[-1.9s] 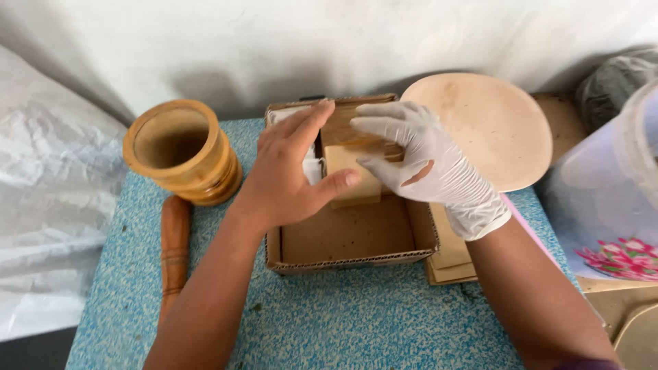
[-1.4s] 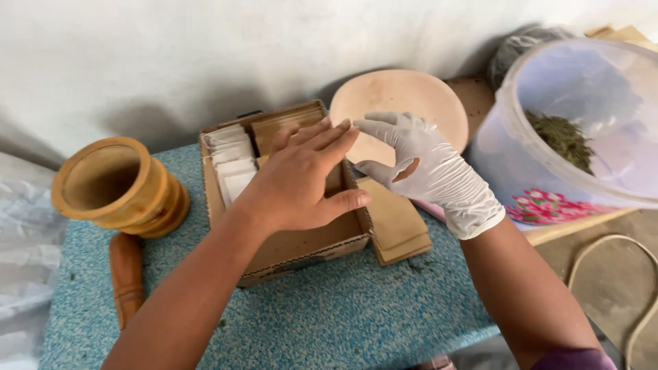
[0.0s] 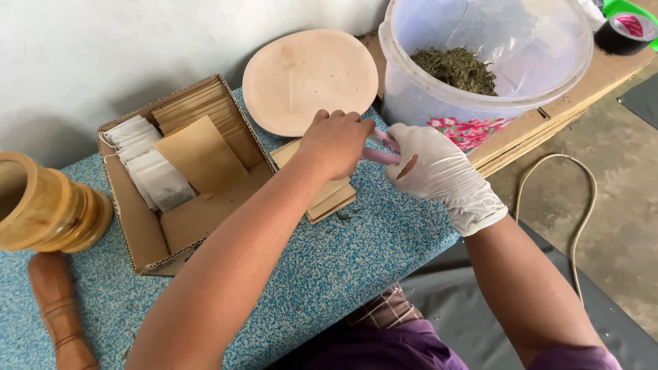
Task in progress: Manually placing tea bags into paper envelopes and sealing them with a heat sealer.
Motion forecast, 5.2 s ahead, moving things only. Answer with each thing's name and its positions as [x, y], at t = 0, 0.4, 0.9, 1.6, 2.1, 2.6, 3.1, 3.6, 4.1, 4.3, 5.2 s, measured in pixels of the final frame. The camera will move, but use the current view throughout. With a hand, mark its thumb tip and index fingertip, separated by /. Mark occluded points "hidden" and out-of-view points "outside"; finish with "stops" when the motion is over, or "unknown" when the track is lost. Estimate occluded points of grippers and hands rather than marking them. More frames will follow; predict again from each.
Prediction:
pink heat sealer: [385, 151] [351, 127] [180, 127] [164, 115] [168, 117] [164, 124] [159, 130] [154, 138] [143, 134] [145, 135] [151, 140]
brown paper envelope: [200, 156] [200, 156] [200, 156] [206, 159] [199, 160] [199, 159] [199, 162] [187, 172] [183, 160] [182, 167] [191, 165]
left hand: [348, 152]/[369, 129] [324, 140]/[338, 101] [182, 149]/[163, 109] [181, 165]/[169, 171] [171, 165]/[166, 168] [169, 161]/[163, 164] [170, 162]/[166, 163] [176, 161]/[132, 123] [172, 161]/[143, 139] [168, 161]/[133, 131] [178, 155]/[155, 122]
right hand: [389, 166]/[389, 139] [352, 145]/[359, 113] [221, 128]/[196, 105] [186, 128]/[175, 91] [188, 128]/[184, 96] [185, 134]/[182, 102] [180, 134]/[184, 124] [172, 142]/[186, 135] [172, 129]/[208, 133] [170, 132]/[201, 140] [166, 128]/[206, 135]

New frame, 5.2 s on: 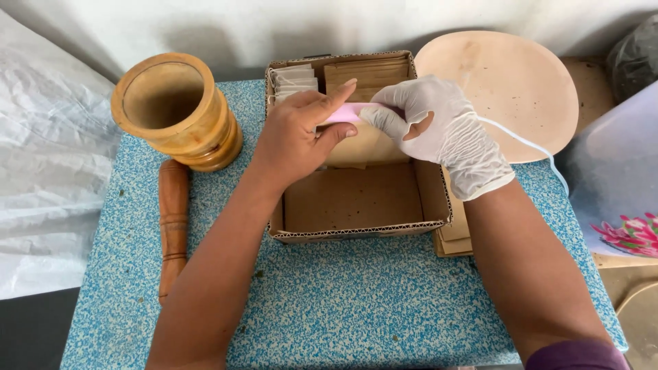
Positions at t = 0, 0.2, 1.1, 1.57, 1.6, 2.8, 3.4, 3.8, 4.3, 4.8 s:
left hand: [353, 129]/[357, 87] [353, 128]/[358, 86] [358, 132]/[347, 79] [356, 133]/[351, 103] [356, 133]/[351, 103] [355, 132]/[338, 109] stops
right hand: [364, 98]/[398, 122] [367, 96]/[399, 125] [374, 82]/[399, 123] [372, 84]/[402, 127] stops

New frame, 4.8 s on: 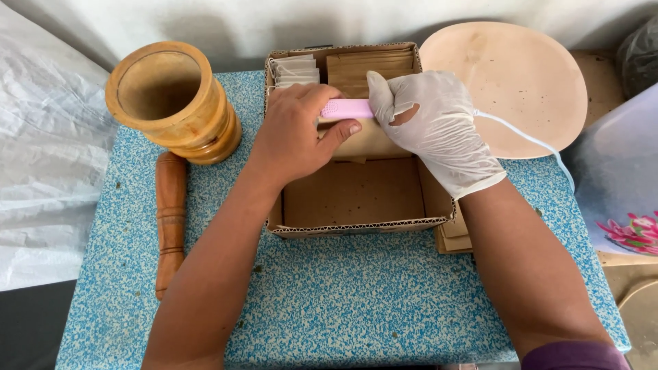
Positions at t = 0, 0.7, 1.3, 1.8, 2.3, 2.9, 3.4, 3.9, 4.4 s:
pink heat sealer: [363, 109] [362, 109] [361, 110] [359, 110] [360, 110] [360, 109] [367, 104] [373, 100] [375, 101]
left hand: [355, 122]/[342, 101] [353, 122]/[342, 103] [353, 123]/[342, 103] [352, 123]/[341, 102] [353, 123]/[339, 103] [355, 122]/[338, 101] [363, 129]/[343, 92] [344, 133]/[337, 83] [349, 134]/[338, 89]
right hand: [373, 79]/[404, 118] [370, 91]/[401, 119] [365, 103]/[396, 123] [366, 108]/[396, 122] [363, 95]/[394, 122] [367, 95]/[401, 120] [369, 87]/[411, 113] [397, 89]/[427, 107] [400, 60]/[423, 111]

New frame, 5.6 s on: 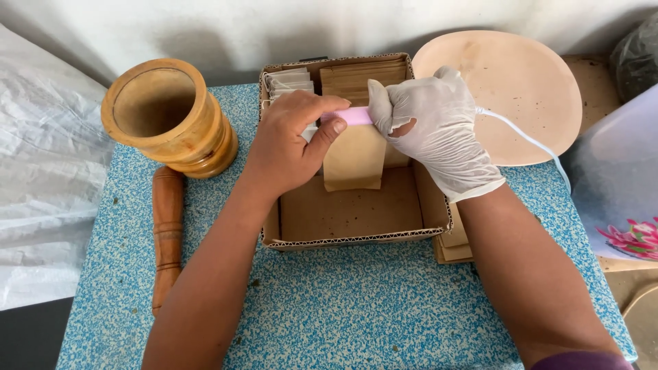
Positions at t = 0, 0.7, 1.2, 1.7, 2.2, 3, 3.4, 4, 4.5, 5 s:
pink heat sealer: [361, 115] [363, 115] [366, 114] [367, 113] [375, 106] [367, 97] [383, 99] [651, 129] [625, 217] [626, 223]
brown paper envelope: [354, 156] [352, 158] [355, 151] [361, 151] [366, 146] [371, 140] stops
left hand: [342, 122]/[347, 108] [338, 119]/[353, 103] [343, 122]/[355, 97] [346, 130]/[353, 101] [351, 137]/[348, 88] [333, 112]/[341, 79] [336, 113]/[348, 84] [488, 137]/[515, 75] [563, 257]/[566, 188] [536, 252]/[538, 198]
right hand: [377, 81]/[406, 123] [377, 97]/[402, 120] [382, 97]/[402, 115] [386, 99]/[407, 114] [401, 75]/[421, 112] [376, 78]/[399, 91] [376, 103]/[398, 72] [525, 135]/[580, 144] [546, 217]/[590, 221] [538, 220]/[583, 228]

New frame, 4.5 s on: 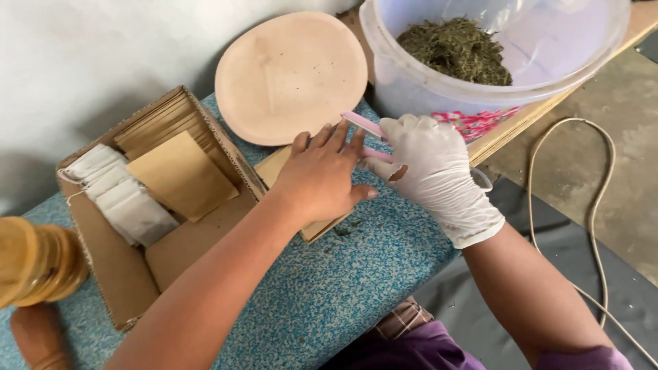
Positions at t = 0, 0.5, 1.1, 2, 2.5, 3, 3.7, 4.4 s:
pink heat sealer: [376, 143] [375, 150] [379, 155] [333, 166] [298, 173] stops
brown paper envelope: [183, 176] [183, 176] [183, 176] [183, 176] [183, 176] [169, 184] [192, 193] [192, 195]
left hand: [377, 191]/[360, 132] [363, 197]/[351, 149] [359, 195]/[347, 143] [176, 198]/[86, 159] [163, 216]/[105, 197] [152, 212]/[126, 187] [170, 200]/[150, 187] [153, 198]/[146, 193]
right hand: [365, 161]/[396, 146] [354, 169]/[393, 155] [361, 172]/[392, 160] [207, 166]/[198, 117] [170, 172]/[138, 138] [149, 169]/[118, 145] [210, 172]/[207, 172] [212, 182]/[198, 152]

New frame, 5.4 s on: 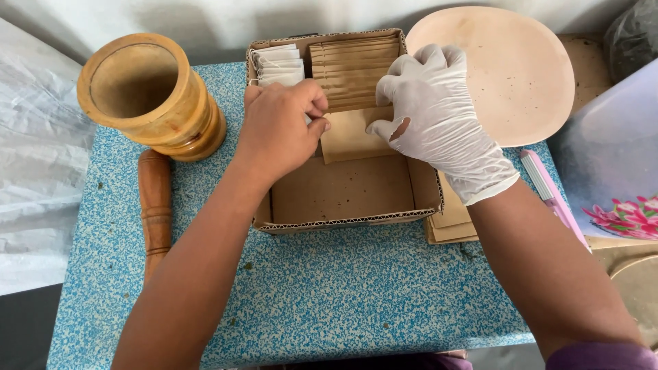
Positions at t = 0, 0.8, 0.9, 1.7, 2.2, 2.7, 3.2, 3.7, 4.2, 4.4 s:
brown paper envelope: [357, 135] [354, 140] [349, 147] stops
white tea bag: hidden [298, 137] [298, 137] [298, 137] [290, 133] [289, 127] [304, 101] [346, 113] [366, 141] [365, 140]
left hand: [325, 124]/[323, 115] [301, 129]/[295, 110] [287, 126]/[285, 107] [258, 127]/[275, 131] [238, 125]/[263, 128] [244, 119]/[268, 121] [260, 94]/[284, 87] [319, 100]/[324, 87] [342, 125]/[345, 105] [342, 128]/[342, 110]
right hand: [374, 130]/[385, 105] [351, 130]/[356, 92] [333, 130]/[326, 91] [329, 126]/[306, 116] [322, 126]/[280, 80] [314, 121]/[285, 94] [336, 93]/[301, 47] [383, 92]/[345, 44] [400, 114]/[368, 82] [391, 110]/[365, 82]

